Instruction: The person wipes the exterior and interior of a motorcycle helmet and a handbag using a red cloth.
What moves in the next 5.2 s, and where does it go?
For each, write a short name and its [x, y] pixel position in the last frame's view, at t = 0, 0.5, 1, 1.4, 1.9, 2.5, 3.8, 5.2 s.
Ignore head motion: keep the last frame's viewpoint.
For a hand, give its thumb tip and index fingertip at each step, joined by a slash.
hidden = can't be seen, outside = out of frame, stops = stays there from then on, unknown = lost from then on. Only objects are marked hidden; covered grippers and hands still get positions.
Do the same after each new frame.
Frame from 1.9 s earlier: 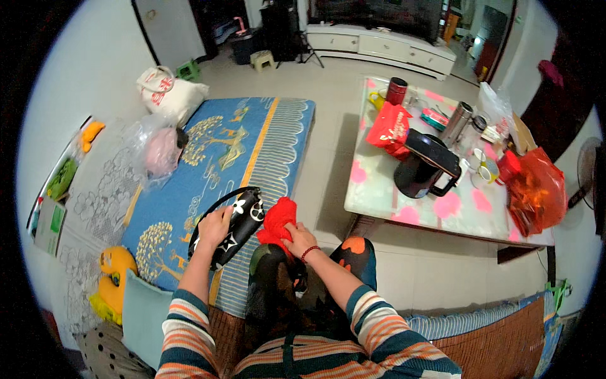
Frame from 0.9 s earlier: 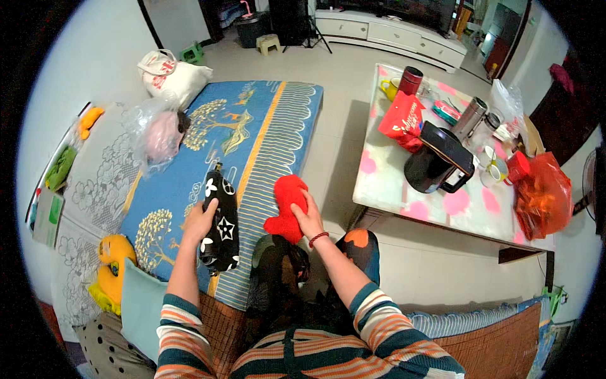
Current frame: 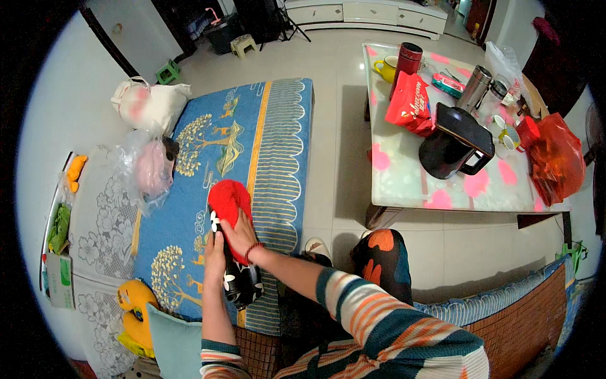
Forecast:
red cloth: [230, 207] [247, 231] [256, 276] [255, 279] [256, 281] [260, 284] [302, 177] [308, 208]
black handbag with white flowers: [235, 265] [231, 252] [230, 238] [229, 244] [232, 244] [232, 248] [251, 197] [236, 233]
left hand: [218, 231]/[216, 227] [224, 226]/[221, 221] [221, 224]/[209, 217] [237, 255]/[215, 237] [222, 258]/[221, 247] [219, 249]/[202, 233] [223, 200]/[213, 186] [209, 281]/[212, 246]
right hand: [225, 221]/[239, 205] [236, 244]/[249, 229] [246, 284]/[253, 262] [247, 282]/[249, 263] [256, 272]/[245, 270] [259, 274]/[247, 275] [302, 160]/[290, 163] [293, 202]/[273, 201]

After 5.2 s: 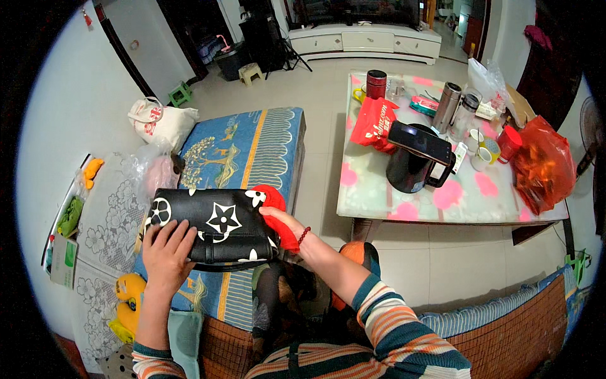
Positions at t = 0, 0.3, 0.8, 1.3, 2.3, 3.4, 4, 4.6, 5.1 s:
red cloth: [275, 214] [274, 212] [253, 219] [281, 196] [327, 189] [265, 251] [288, 261] [292, 242] [202, 220]
black handbag with white flowers: [214, 226] [221, 231] [211, 219] [224, 228] [223, 228] [222, 233] [217, 237] [220, 232] [205, 257]
left hand: [189, 262]/[193, 230] [198, 269]/[201, 239] [196, 230]/[188, 229] [215, 239]/[201, 230] [215, 240]/[202, 232] [214, 241]/[199, 230] [250, 267]/[248, 260] [181, 221]/[168, 216] [217, 239]/[209, 225]
right hand: [261, 207]/[248, 207] [263, 199]/[251, 201] [259, 203]/[247, 210] [273, 192]/[279, 182] [327, 179]/[355, 150] [251, 247]/[257, 216] [268, 246]/[279, 230] [272, 229]/[282, 216] [208, 248]/[195, 224]

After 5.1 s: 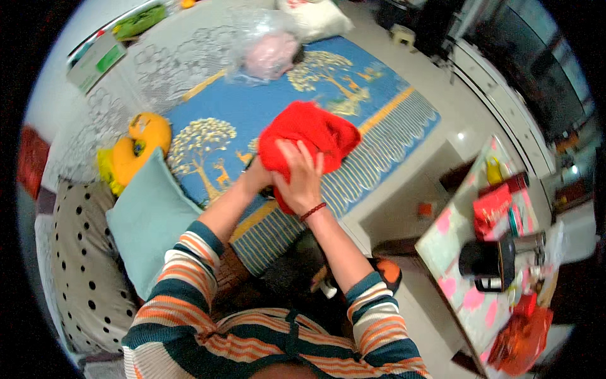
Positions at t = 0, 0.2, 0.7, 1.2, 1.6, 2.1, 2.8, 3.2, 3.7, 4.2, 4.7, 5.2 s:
red cloth: [305, 142] [302, 146] [362, 167] [346, 190] [350, 196] [343, 179] [343, 179] [337, 184] [335, 178] [346, 187] [397, 252] [412, 280]
black handbag with white flowers: [259, 166] [273, 176] [305, 166] [298, 155] stops
light blue cushion: [151, 218] [151, 218] [151, 218] [156, 223] [146, 155] [161, 140] stops
clear plastic bag: [262, 47] [262, 47] [262, 47] [262, 47] [262, 47] [265, 39] [223, 60] stops
pink motorcycle helmet: [272, 55] [272, 55] [272, 55] [272, 55] [272, 55] [272, 55] [272, 55] [260, 54] [255, 60] [201, 22] [332, 146] [364, 248]
left hand: [296, 168]/[298, 146] [290, 167]/[289, 157] [280, 165]/[265, 139] [124, 239]/[133, 241] [108, 174]/[107, 177] [278, 69]/[282, 60] [271, 80]/[269, 83] [265, 79]/[263, 76] [244, 81]/[245, 78] [192, 11]/[189, 11] [212, 70]/[228, 97] [295, 212]/[312, 207]
right hand: [285, 173]/[295, 141] [292, 164]/[297, 137] [366, 163]/[376, 152] [360, 193]/[366, 182] [364, 196]/[370, 187] [345, 179]/[364, 171] [340, 183]/[360, 174] [328, 192]/[351, 183] [327, 180]/[347, 175] [364, 187]/[368, 180] [430, 257]/[418, 229] [419, 282]/[429, 254]

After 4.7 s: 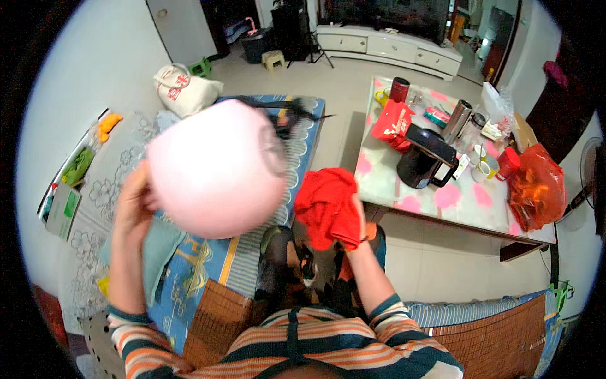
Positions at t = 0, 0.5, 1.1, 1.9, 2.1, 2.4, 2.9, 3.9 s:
red cloth: [327, 207] [345, 214] [291, 213] [327, 250] [296, 254] [302, 216] [344, 221] [297, 244]
pink motorcycle helmet: [220, 169] [284, 214] [280, 234] [297, 265] [292, 264] [305, 253] [312, 254] hidden
left hand: [140, 164]/[153, 172] [230, 222]/[243, 215] [247, 230]/[256, 216] [258, 236]/[279, 233] [266, 231]/[288, 228] [254, 233]/[273, 227] [264, 235]/[286, 233] [265, 233]/[286, 223]
right hand: [353, 191]/[330, 181] [345, 209]/[345, 188] [277, 241]/[280, 201] [327, 287]/[330, 237] [293, 306]/[279, 276] [291, 240]/[291, 213] [333, 228]/[335, 210] [293, 287]/[286, 256]

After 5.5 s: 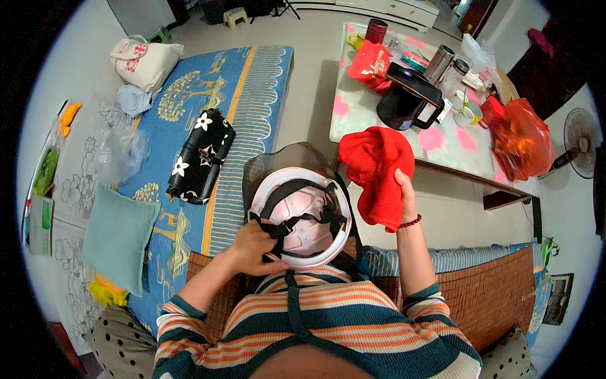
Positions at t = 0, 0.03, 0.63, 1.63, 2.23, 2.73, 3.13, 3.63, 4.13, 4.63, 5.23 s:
red cloth: [377, 171] [375, 170] [310, 180] [314, 182] [284, 196] [305, 175] [290, 166] [298, 164] [343, 184] [324, 173] [390, 178]
pink motorcycle helmet: [298, 210] [297, 211] [296, 214] [305, 216] [304, 214] [302, 214] [304, 239] [304, 223] [304, 213] [302, 204] [311, 189]
left hand: [285, 268]/[269, 249] [284, 270]/[271, 251] [257, 187]/[264, 169] [272, 187]/[268, 161] [269, 192]/[263, 166] [270, 191]/[263, 167] [285, 202]/[276, 168] [279, 213]/[276, 174] [268, 210]/[259, 168] [309, 220]/[298, 166] [300, 215]/[299, 170]
right hand: [398, 170]/[384, 156] [396, 169]/[382, 154] [295, 192]/[300, 171] [311, 209]/[318, 184] [282, 231]/[267, 210] [312, 202]/[306, 180] [306, 220]/[286, 185] [315, 175]/[309, 144] [339, 195]/[347, 168] [337, 220]/[327, 175] [390, 194]/[390, 167]

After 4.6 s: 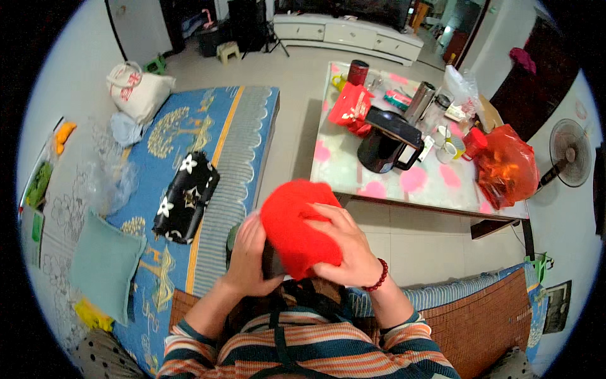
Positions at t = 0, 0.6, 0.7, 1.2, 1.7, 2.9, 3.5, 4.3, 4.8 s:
red cloth: [300, 226] [368, 226] [356, 221] [313, 220] [329, 222] [278, 221] [311, 245] [296, 229] [298, 232]
pink motorcycle helmet: [279, 254] [289, 239] [289, 239] [277, 240] [278, 240] [281, 274] [277, 269] stops
left hand: [287, 268]/[276, 217] [279, 263]/[277, 221] [285, 262]/[282, 220] [286, 258]/[276, 217] [255, 247]/[247, 211] [265, 232]/[270, 209] [244, 235]/[268, 210] [248, 234]/[269, 211] [241, 237]/[265, 209]
right hand: [313, 270]/[302, 228] [367, 242]/[369, 214] [355, 256]/[357, 217] [327, 245]/[321, 212] [326, 248]/[335, 213] [284, 240]/[273, 205] [318, 278]/[316, 237] [315, 245]/[321, 220] [299, 258]/[311, 215]

